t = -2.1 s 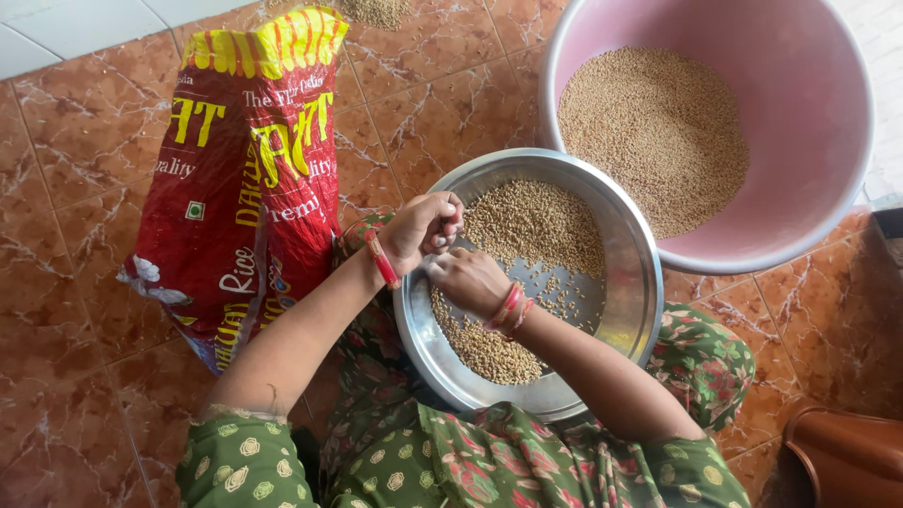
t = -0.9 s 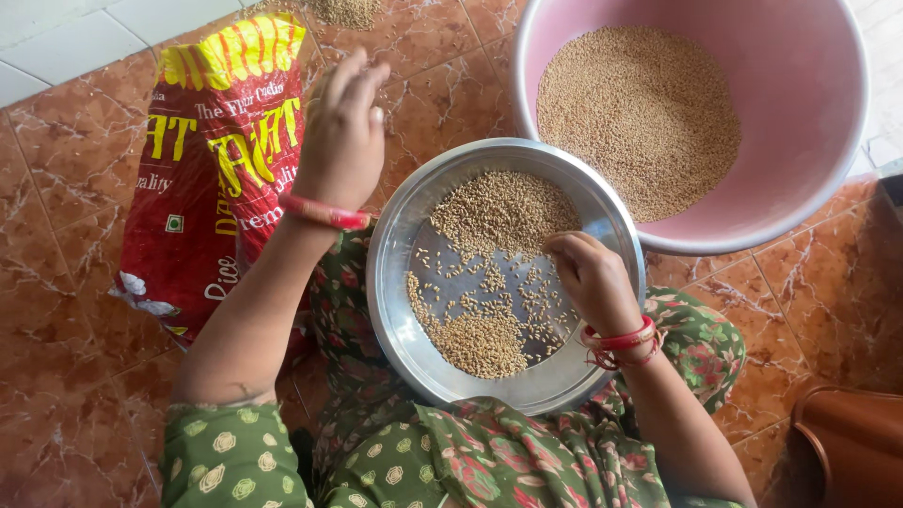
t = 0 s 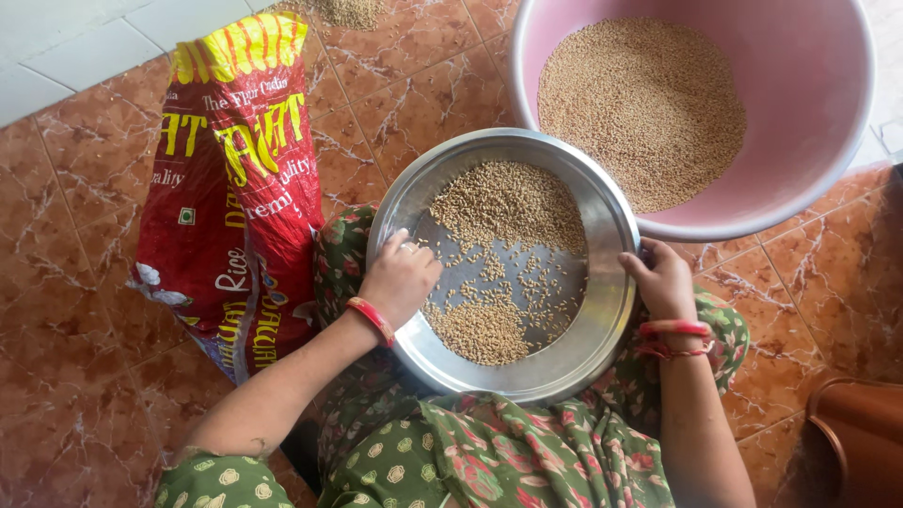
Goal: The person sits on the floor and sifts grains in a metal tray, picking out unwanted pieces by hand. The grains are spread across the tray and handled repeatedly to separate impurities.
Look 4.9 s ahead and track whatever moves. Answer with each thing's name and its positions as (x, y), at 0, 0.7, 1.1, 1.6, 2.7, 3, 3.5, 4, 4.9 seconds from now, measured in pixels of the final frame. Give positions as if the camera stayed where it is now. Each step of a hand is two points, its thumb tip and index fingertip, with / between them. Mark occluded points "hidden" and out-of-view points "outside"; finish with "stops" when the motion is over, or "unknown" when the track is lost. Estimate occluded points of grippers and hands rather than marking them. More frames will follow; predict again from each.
left hand: (431, 272)/(429, 276) (440, 284)/(434, 283) (461, 277)/(460, 280) (467, 270)/(465, 269) (503, 276)/(506, 275) (520, 278)/(521, 272) (523, 298)/(518, 292) (505, 268)/(501, 270) (517, 290)/(512, 292)

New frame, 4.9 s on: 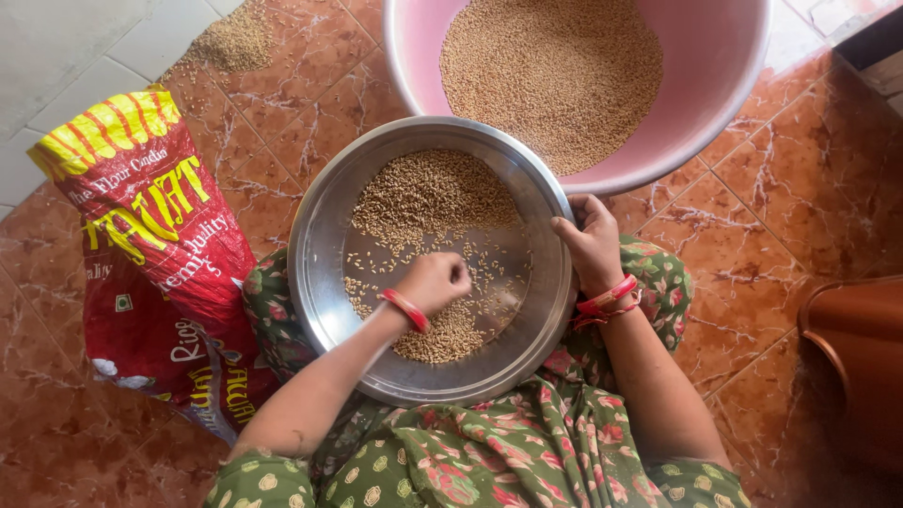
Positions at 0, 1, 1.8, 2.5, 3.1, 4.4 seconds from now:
left hand: (464, 277)/(460, 280) (452, 265)/(451, 265) (475, 294)/(474, 290) (485, 298)/(482, 292) (492, 294)/(484, 290) (493, 287)/(490, 279)

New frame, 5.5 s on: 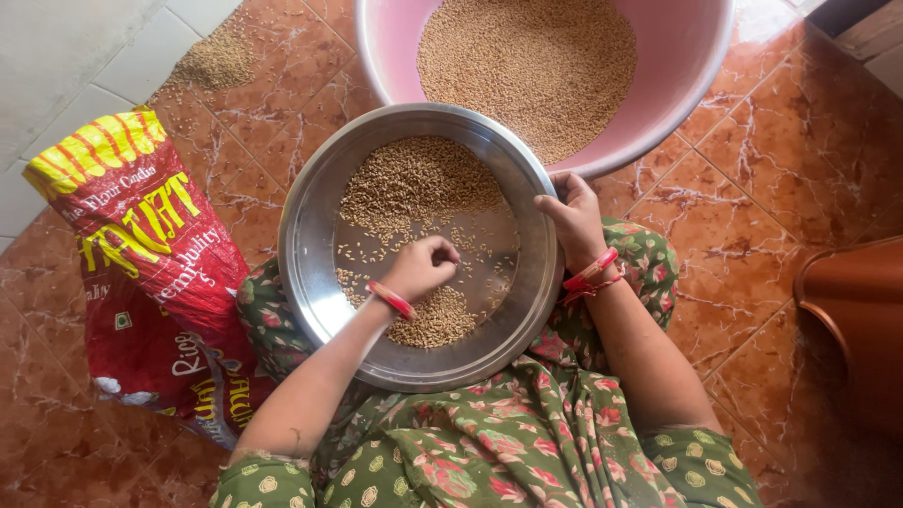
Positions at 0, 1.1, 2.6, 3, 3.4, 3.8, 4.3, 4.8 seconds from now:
left hand: (454, 264)/(455, 261) (477, 261)/(476, 263) (492, 301)/(487, 295) (502, 294)/(503, 287) (482, 289)/(479, 288) (458, 243)/(457, 241) (301, 154)/(290, 127) (414, 273)/(386, 241)

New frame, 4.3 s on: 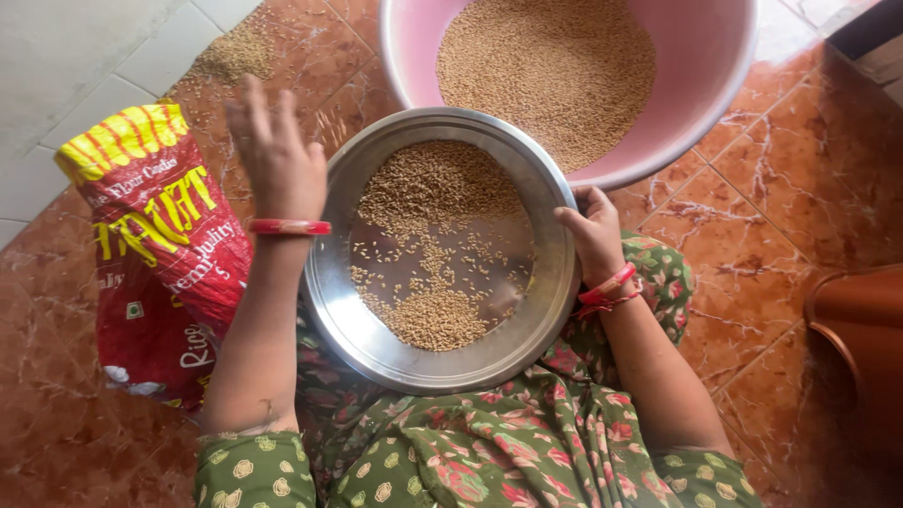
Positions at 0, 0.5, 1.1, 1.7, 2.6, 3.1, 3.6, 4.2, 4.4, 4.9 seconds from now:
left hand: (324, 149)/(315, 121) (427, 272)/(401, 239) (370, 300)/(379, 298) (406, 255)/(403, 251) (427, 268)/(425, 265) (446, 275)/(444, 269) (447, 268)/(443, 265) (443, 279)/(442, 277) (450, 285)/(446, 284) (455, 293)/(450, 287)

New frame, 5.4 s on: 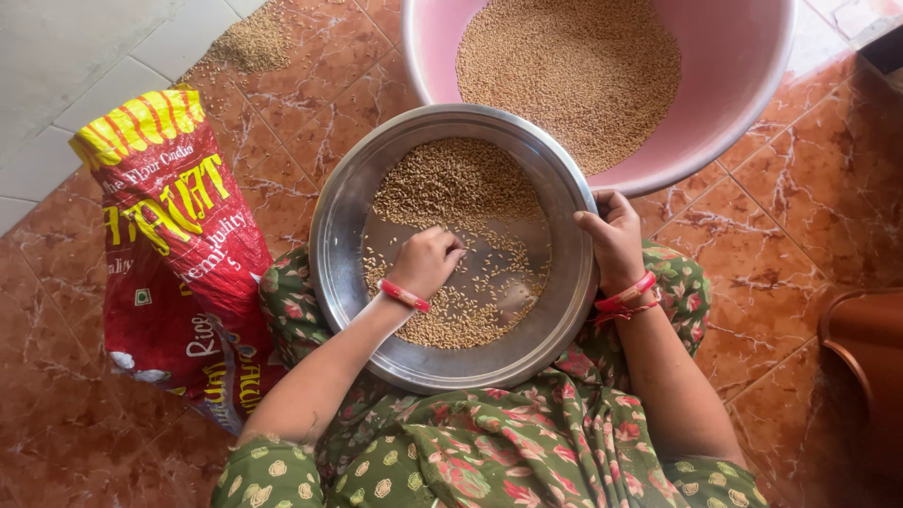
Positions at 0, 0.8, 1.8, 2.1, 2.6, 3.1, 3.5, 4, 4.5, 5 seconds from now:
left hand: (461, 251)/(454, 250) (462, 280)/(460, 278) (466, 243)/(471, 239) (498, 245)/(497, 242) (369, 210)/(368, 189) (463, 288)/(463, 265) (511, 271)/(515, 245) (410, 291)/(418, 284) (395, 275)/(388, 261) (395, 249)/(401, 240)

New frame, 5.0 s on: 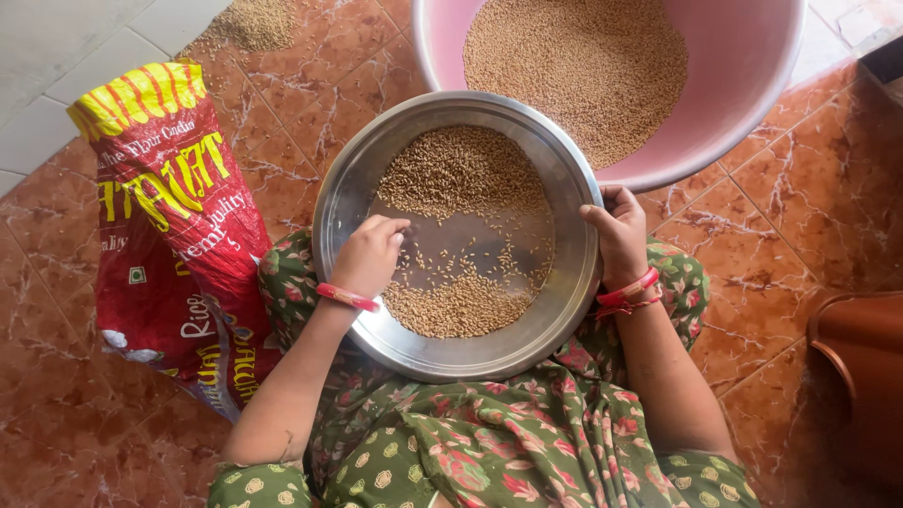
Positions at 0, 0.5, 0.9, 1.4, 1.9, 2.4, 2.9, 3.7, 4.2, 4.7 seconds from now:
round steel tray of grains: (459, 237) (462, 237) (467, 240) (471, 241) (472, 239) (470, 238) (478, 234) (491, 212) stops
left hand: (398, 235)/(405, 226) (417, 288)/(421, 269) (333, 373)/(305, 337) (309, 396)/(296, 389) (317, 404)/(305, 397) (325, 371)/(312, 365) (309, 270)/(287, 250) (378, 223)/(379, 226) (378, 211)/(378, 213) (383, 203)/(386, 199)
right hand: (585, 208)/(593, 191) (589, 208)/(596, 192) (596, 206)/(603, 192) (601, 207)/(608, 190) (601, 205)/(607, 190) (600, 202)/(606, 187) (605, 199)/(610, 183) (605, 200)/(607, 174) (604, 203)/(605, 175) (596, 196)/(592, 156)

